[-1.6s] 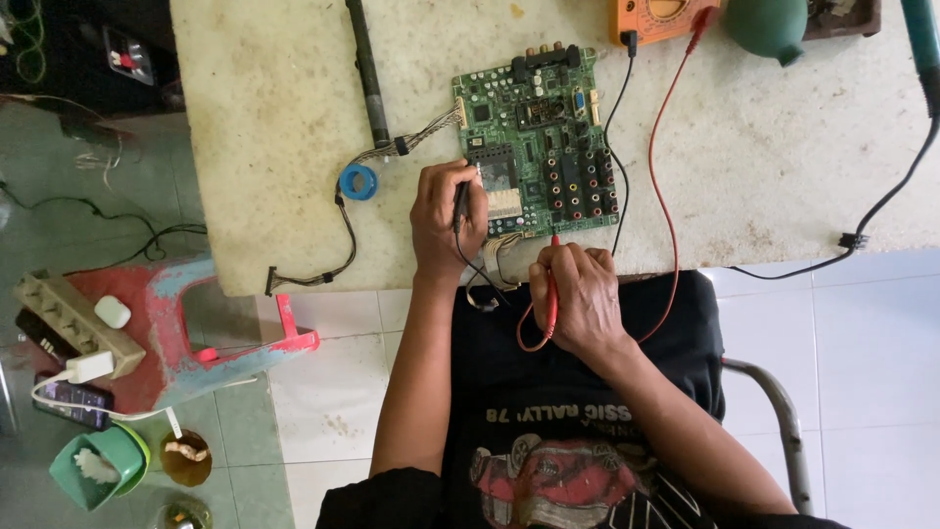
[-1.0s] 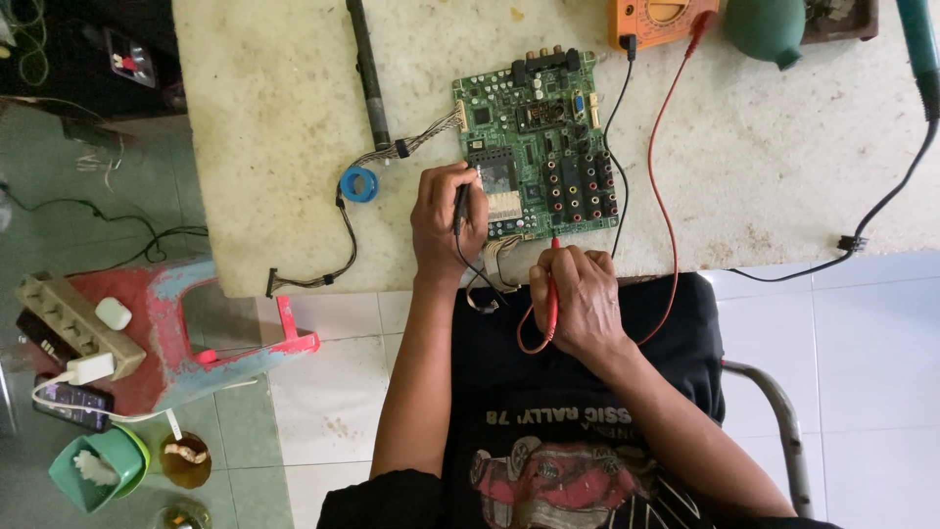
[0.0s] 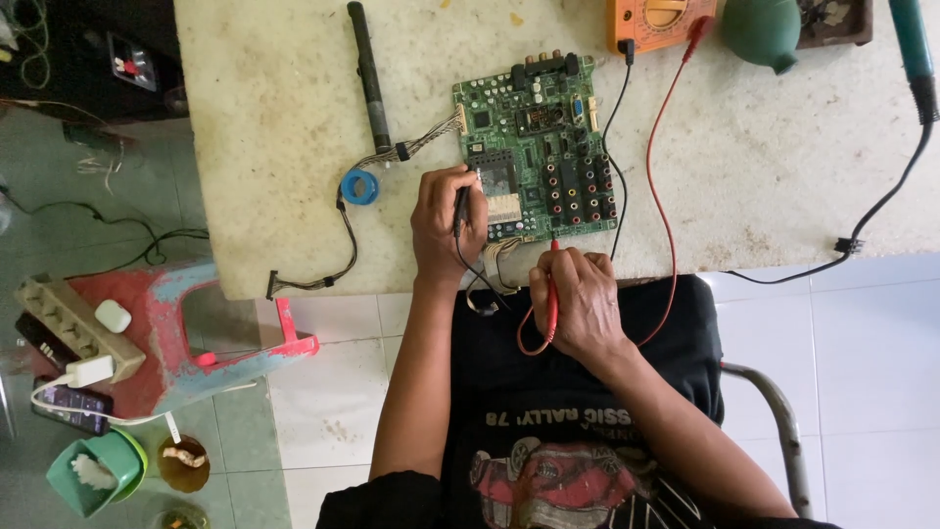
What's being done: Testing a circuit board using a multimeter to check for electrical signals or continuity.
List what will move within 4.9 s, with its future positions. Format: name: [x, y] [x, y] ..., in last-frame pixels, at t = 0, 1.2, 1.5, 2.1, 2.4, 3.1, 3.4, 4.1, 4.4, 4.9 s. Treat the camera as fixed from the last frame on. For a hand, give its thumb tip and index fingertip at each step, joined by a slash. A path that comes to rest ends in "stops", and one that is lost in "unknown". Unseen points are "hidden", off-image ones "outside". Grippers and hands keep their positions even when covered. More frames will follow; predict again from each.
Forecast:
red multimeter probe: [552, 295] [553, 297] [554, 297] [567, 297] [734, 199] [734, 157] [731, 157] stops
right hand: [534, 269]/[540, 273] [534, 271]/[540, 275] [535, 272]/[541, 276] [548, 273]/[548, 278] [718, 167]/[722, 152] [713, 130]/[707, 115] [710, 132]/[702, 117] [702, 133]/[695, 121] stops

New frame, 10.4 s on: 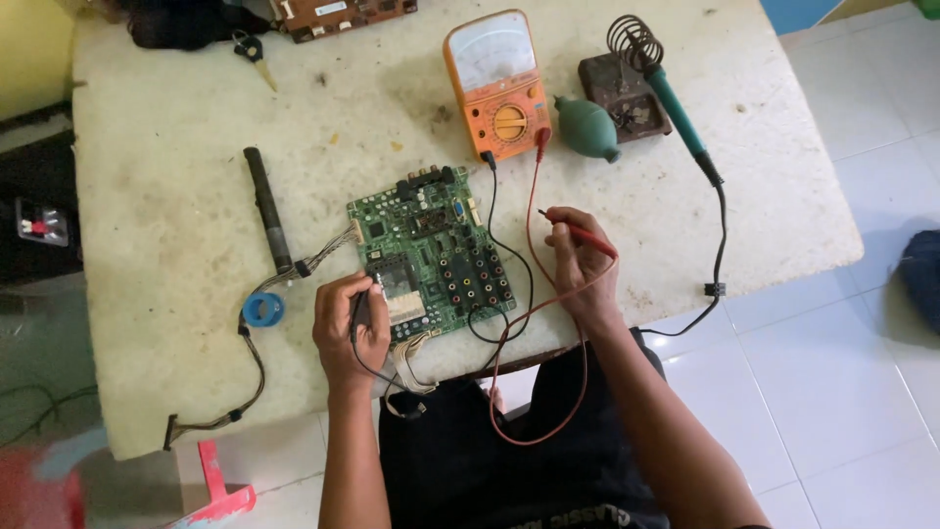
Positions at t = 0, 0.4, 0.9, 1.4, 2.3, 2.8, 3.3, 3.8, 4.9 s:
green circuit board: [429, 253] [429, 253] [429, 253] [429, 253] [429, 253] [429, 253] [429, 253] [421, 249] [423, 233]
red multimeter probe: [582, 235] [582, 234] [583, 233] [583, 235] [581, 234] [576, 247] [532, 188] [529, 184] [520, 192]
black multimeter probe: [358, 309] [358, 308] [358, 310] [358, 308] [358, 309] [316, 309] [267, 183] [300, 194] [325, 220]
left hand: [372, 285]/[369, 284] [369, 285]/[368, 285] [371, 286]/[369, 284] [370, 290]/[368, 282] [370, 290]/[367, 284] [325, 302]/[326, 284] [282, 172]/[300, 170] [319, 188]/[333, 188] [349, 188]/[330, 201]
right hand: [555, 221]/[548, 211] [556, 222]/[549, 211] [555, 220]/[549, 211] [557, 222]/[552, 213] [556, 224]/[549, 215] [548, 233]/[544, 223] [515, 175]/[499, 157] [509, 169]/[494, 160] [479, 176]/[485, 148]

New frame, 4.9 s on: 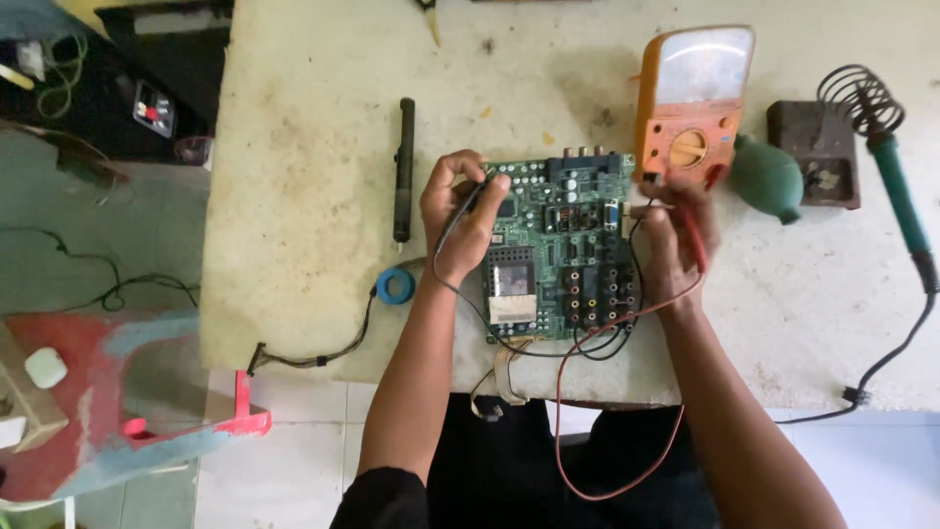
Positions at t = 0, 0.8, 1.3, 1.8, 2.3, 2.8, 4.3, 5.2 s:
green circuit board: [560, 244] [556, 236] stops
red multimeter probe: [693, 235] [663, 284] [667, 282] [656, 278] stops
black multimeter probe: [468, 203] [458, 461] [467, 367] [473, 307] [467, 299] stops
left hand: [504, 177]/[480, 184] [474, 394]/[495, 391] outside [484, 274]/[489, 262] [472, 253]/[478, 246] stops
right hand: [653, 205]/[667, 176] [614, 275]/[638, 251] [613, 275]/[640, 239] [608, 274]/[635, 242] stops

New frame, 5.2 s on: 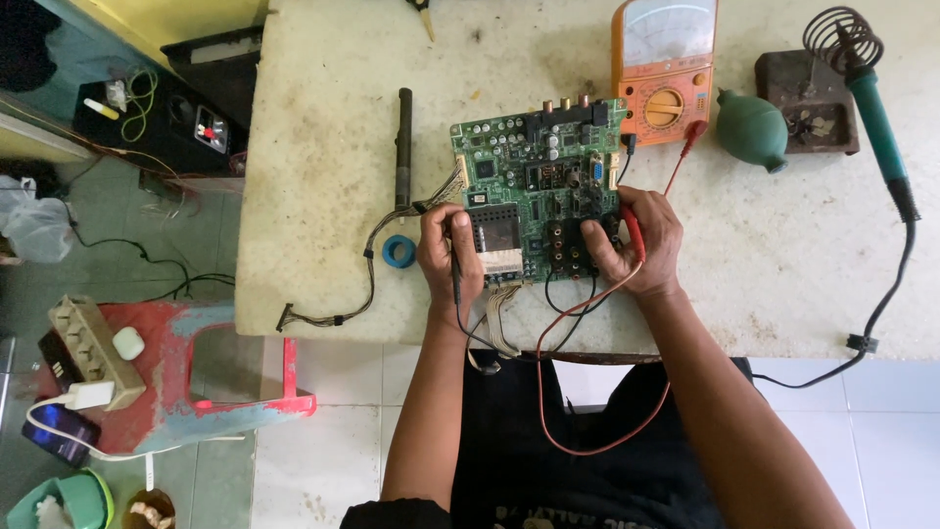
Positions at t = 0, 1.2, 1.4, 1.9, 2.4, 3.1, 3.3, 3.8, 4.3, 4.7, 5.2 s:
red multimeter probe: [633, 231] [633, 232] [633, 233] [632, 231] [619, 226] [638, 300] [646, 331] [639, 347] [646, 316] [672, 285] [638, 264]
black multimeter probe: [452, 253] [453, 252] [452, 252] [452, 253] [459, 247] [464, 243] [464, 242] [476, 240] [478, 310] [458, 320] [442, 263]
left hand: [456, 214]/[463, 209] [455, 214]/[459, 208] [457, 214]/[460, 210] [456, 214]/[461, 209] [484, 214]/[467, 212] [486, 211]/[471, 216] [486, 212]/[472, 217] [483, 207]/[475, 214] [498, 264]/[496, 267] [483, 280]/[469, 282] [458, 252]/[448, 230]
right hand: [585, 226]/[611, 198] [586, 227]/[612, 199] [587, 226]/[611, 199] [587, 226]/[611, 196] [568, 235]/[602, 185] [606, 302]/[615, 270] [618, 326]/[630, 309] [625, 347]/[627, 329] [615, 308]/[626, 287] [648, 279]/[667, 259] [622, 254]/[614, 234]

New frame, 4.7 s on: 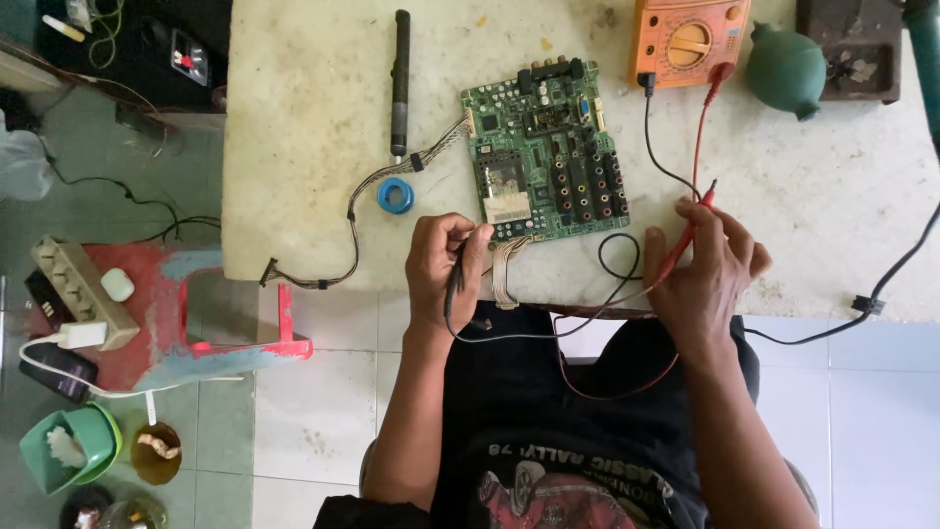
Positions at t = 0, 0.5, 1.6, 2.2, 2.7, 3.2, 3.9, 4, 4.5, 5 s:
red multimeter probe: [683, 240] [650, 216] [643, 220] [642, 223] [644, 218] [645, 219] [646, 216] [646, 218] [598, 192] [533, 161]
black multimeter probe: [457, 270] [442, 209] [430, 156] [434, 155] [435, 227] [448, 219] [465, 227] [466, 230] stops
left hand: [485, 228]/[469, 231] [459, 198]/[448, 173] [437, 147]/[443, 132] [439, 147]/[446, 131] [443, 216]/[452, 203] [464, 206]/[469, 196] [484, 209]/[483, 200] [482, 215]/[483, 199] [480, 222]/[475, 201] [481, 223]/[470, 198]
right hand: [658, 233]/[680, 211] [633, 205]/[627, 182] [620, 211]/[625, 191] [619, 211]/[624, 192] [620, 211]/[626, 189] [622, 213]/[625, 191] [621, 212]/[628, 189] [624, 214]/[627, 189] [568, 175]/[548, 149] [506, 160]/[505, 149]

